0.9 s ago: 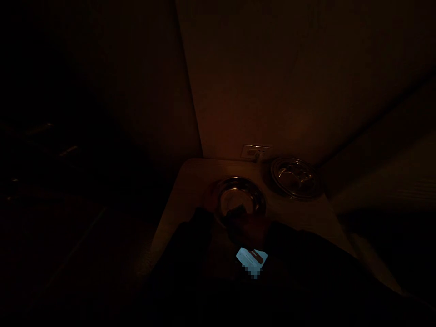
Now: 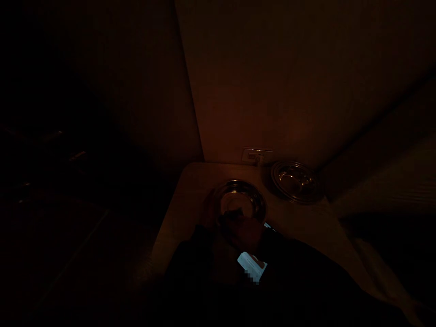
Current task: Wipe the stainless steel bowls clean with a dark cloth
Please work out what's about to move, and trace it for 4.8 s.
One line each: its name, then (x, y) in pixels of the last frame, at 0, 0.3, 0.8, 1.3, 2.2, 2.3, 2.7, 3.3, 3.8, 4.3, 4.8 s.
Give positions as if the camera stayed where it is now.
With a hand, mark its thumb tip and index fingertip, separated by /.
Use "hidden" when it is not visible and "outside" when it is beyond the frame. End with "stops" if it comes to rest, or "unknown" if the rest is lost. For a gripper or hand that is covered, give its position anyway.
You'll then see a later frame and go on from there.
dark cloth: (232, 219) (226, 218) (228, 216) (237, 220) (231, 222) (232, 222) (225, 213) (228, 219) (237, 225) (227, 222) (225, 217)
left hand: (211, 191)/(215, 187) (213, 191)/(216, 187) (216, 189)/(221, 185) (218, 188)/(224, 185) (216, 188)/(221, 186) (208, 192)/(216, 190) (211, 195)/(217, 192) (215, 192)/(221, 192) (217, 190)/(223, 190) (219, 189)/(224, 190) (221, 188)/(227, 189)
right hand: (226, 236)/(222, 221) (222, 234)/(219, 220) (223, 237)/(219, 222) (237, 244)/(231, 230) (230, 242)/(225, 229) (231, 243)/(224, 229) (215, 232)/(214, 213) (224, 244)/(219, 225) (238, 253)/(231, 236) (226, 247)/(221, 227) (218, 242)/(215, 221)

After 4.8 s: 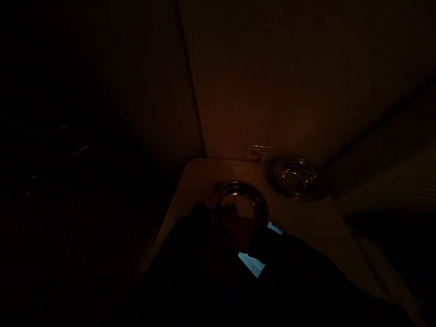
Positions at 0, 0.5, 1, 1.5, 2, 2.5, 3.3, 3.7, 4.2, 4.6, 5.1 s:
dark cloth: (227, 213) (238, 223) (226, 216) (234, 222) (225, 218) (223, 214) (229, 218) (224, 215) (224, 211) (238, 219) (223, 215)
left hand: (223, 184)/(229, 185) (218, 186)/(224, 185) (211, 195)/(213, 189) (214, 190)/(217, 186) (214, 188)/(219, 186) (217, 187)/(222, 185) (210, 198)/(212, 192) (210, 193)/(214, 189) (212, 192)/(217, 188) (214, 190)/(219, 187) (215, 188)/(219, 186)
right hand: (219, 238)/(216, 217) (237, 245)/(232, 230) (221, 237)/(217, 218) (232, 243)/(227, 230) (224, 238)/(219, 224) (216, 235)/(214, 217) (225, 237)/(222, 222) (219, 236)/(215, 219) (216, 233)/(213, 215) (237, 243)/(234, 231) (220, 236)/(217, 220)

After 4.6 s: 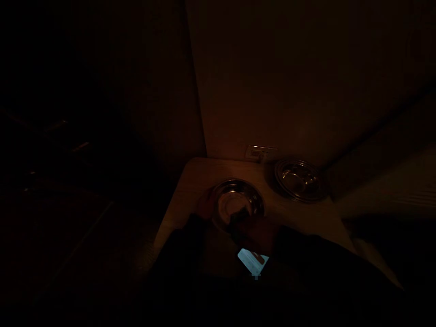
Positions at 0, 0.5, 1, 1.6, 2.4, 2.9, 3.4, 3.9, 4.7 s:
dark cloth: (238, 219) (224, 215) (231, 219) (234, 218) (239, 218) (230, 217) (239, 217) (224, 212) (240, 215)
left hand: (215, 189)/(220, 187) (216, 188)/(220, 185) (208, 195)/(209, 190) (212, 190)/(214, 185) (216, 188)/(220, 183) (210, 193)/(213, 189) (214, 188)/(220, 187) stops
right hand: (238, 243)/(234, 231) (221, 235)/(218, 220) (226, 238)/(224, 225) (231, 237)/(227, 222) (241, 241)/(234, 227) (225, 238)/(220, 221) (242, 240)/(236, 228) (219, 229)/(216, 219) (237, 217)/(235, 208)

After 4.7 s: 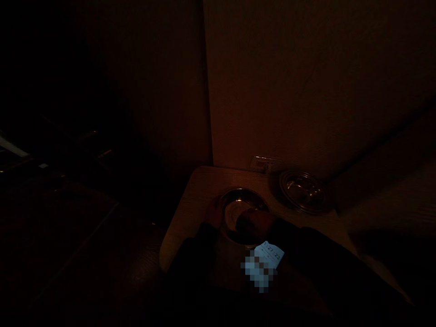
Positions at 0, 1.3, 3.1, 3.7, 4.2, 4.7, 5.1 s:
dark cloth: (245, 224) (241, 206) (234, 221) (235, 224) (237, 203) (235, 219) (235, 204)
right hand: (243, 226)/(241, 217) (245, 216)/(238, 203) (229, 222)/(228, 213) (231, 228)/(229, 219) (236, 214)/(235, 205) (231, 224)/(229, 215) (233, 209)/(234, 201)

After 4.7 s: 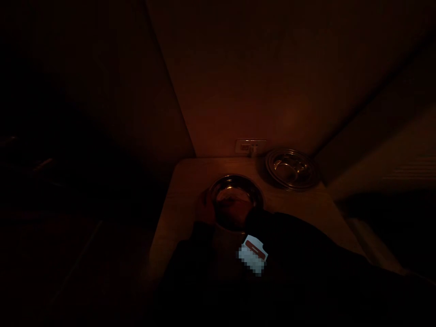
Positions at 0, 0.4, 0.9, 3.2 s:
dark cloth: (225, 210) (223, 195) hidden (242, 222)
right hand: (221, 216)/(218, 207) (221, 201)/(222, 192) unknown

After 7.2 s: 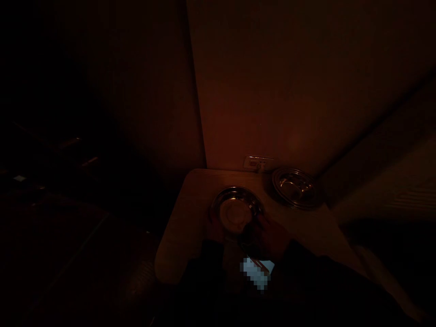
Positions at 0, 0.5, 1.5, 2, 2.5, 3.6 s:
dark cloth: (251, 233) (259, 229) (238, 231) (226, 230) (245, 192) (232, 219)
right hand: (253, 230)/(250, 223) (261, 238)/(252, 223) (243, 245)/(230, 237) (215, 236)/(214, 228) (245, 199)/(233, 191) (227, 222)/(225, 215)

